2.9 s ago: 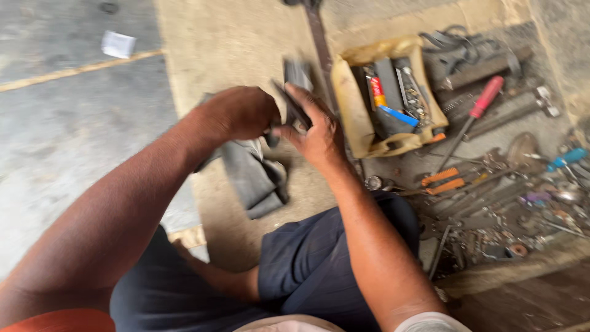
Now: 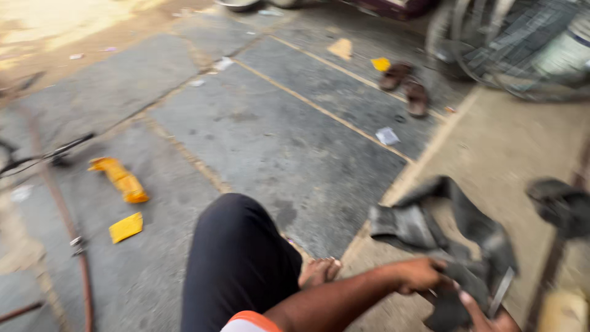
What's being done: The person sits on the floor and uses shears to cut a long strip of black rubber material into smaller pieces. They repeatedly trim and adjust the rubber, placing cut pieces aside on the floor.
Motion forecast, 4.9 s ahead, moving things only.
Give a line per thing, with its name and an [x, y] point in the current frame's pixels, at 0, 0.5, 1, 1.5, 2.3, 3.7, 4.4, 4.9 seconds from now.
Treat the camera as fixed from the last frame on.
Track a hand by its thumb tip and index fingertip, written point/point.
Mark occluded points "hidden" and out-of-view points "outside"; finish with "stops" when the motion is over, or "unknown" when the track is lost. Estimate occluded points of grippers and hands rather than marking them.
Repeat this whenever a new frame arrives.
long black rubber strip: [447, 244] [431, 196] [458, 207] [474, 229] [477, 235] [495, 235] stops
brass-handled shears: hidden [466, 247] [454, 236] [450, 246] [500, 271] [470, 275] stops
left hand: [458, 289]/[454, 278] [426, 219]/[421, 223] [445, 223]/[444, 231] [436, 220]/[437, 227] [457, 228]/[459, 227] [478, 228]/[486, 220] [479, 230]/[479, 205] [482, 236]/[481, 211]

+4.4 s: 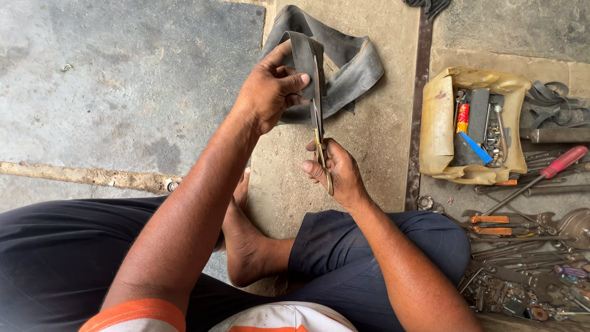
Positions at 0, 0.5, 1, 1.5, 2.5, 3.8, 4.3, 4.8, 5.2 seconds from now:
left hand: [306, 77]/[296, 42] [311, 81]/[301, 49] [310, 81]/[302, 53] [311, 82]/[303, 55] [306, 76]/[301, 49] [304, 75]/[298, 48] [302, 73]/[304, 51] [310, 81]/[309, 43] [301, 73]/[304, 58]

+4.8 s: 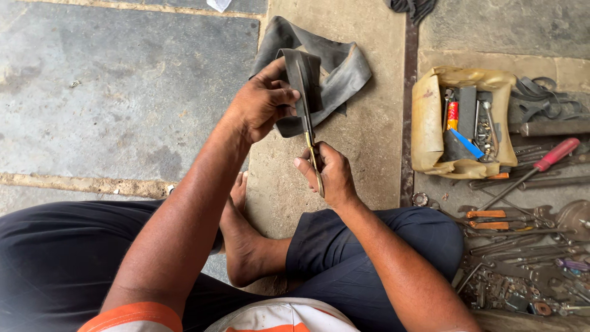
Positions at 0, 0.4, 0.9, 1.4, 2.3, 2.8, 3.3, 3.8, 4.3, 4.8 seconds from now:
left hand: [298, 93]/[295, 59] [289, 86]/[292, 73] [296, 101]/[300, 62] [295, 100]/[300, 61] [289, 97]/[290, 61] [284, 85]/[288, 64] [289, 91]/[291, 67] [292, 94]/[295, 72] [287, 85]/[292, 69] [298, 96]/[301, 72]

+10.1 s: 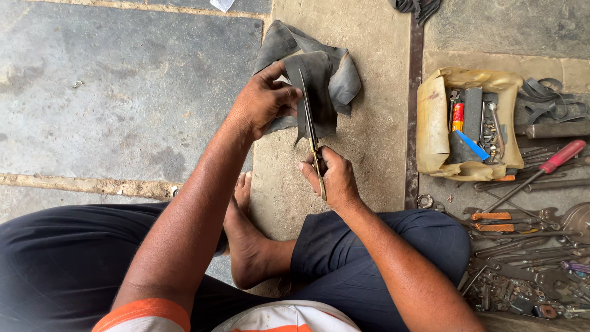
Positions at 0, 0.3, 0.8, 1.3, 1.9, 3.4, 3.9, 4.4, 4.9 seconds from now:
left hand: [297, 91]/[297, 66] [296, 92]/[297, 66] [303, 97]/[299, 66] [304, 98]/[302, 69] [300, 98]/[301, 73] [293, 89]/[291, 57] [308, 104]/[304, 59] [301, 89]/[303, 84] [298, 85]/[302, 82]

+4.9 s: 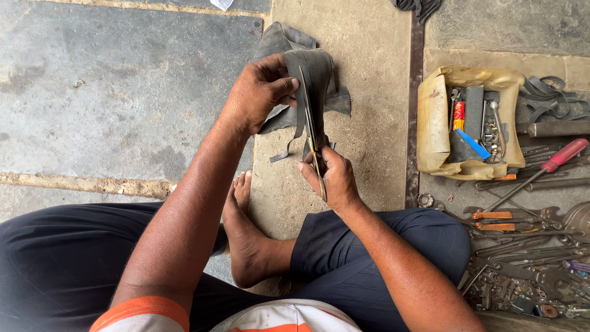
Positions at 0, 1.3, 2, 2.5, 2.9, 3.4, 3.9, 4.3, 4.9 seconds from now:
long black rubber strip: [306, 81] [305, 79] [305, 83] [299, 91] [298, 90] [297, 92] [300, 86] [302, 93] [348, 79]
brass-handled shears: [311, 136] [310, 136] [310, 137] [302, 141] [300, 141] [299, 141] [304, 140] [302, 141] [338, 121]
left hand: [296, 80]/[300, 77] [294, 84]/[299, 70] [297, 92]/[301, 70] [294, 107]/[299, 79] [288, 100]/[293, 76] [286, 102]/[293, 80] [292, 99]/[296, 65] [298, 95]/[302, 56] [337, 62]/[347, 24]
right hand: [299, 165]/[309, 163] [300, 165]/[310, 161] [303, 165]/[311, 162] [291, 167]/[304, 162] [293, 168]/[302, 164] [288, 170]/[302, 163] [292, 168]/[306, 162] [291, 166]/[306, 160] [319, 143]/[331, 133]

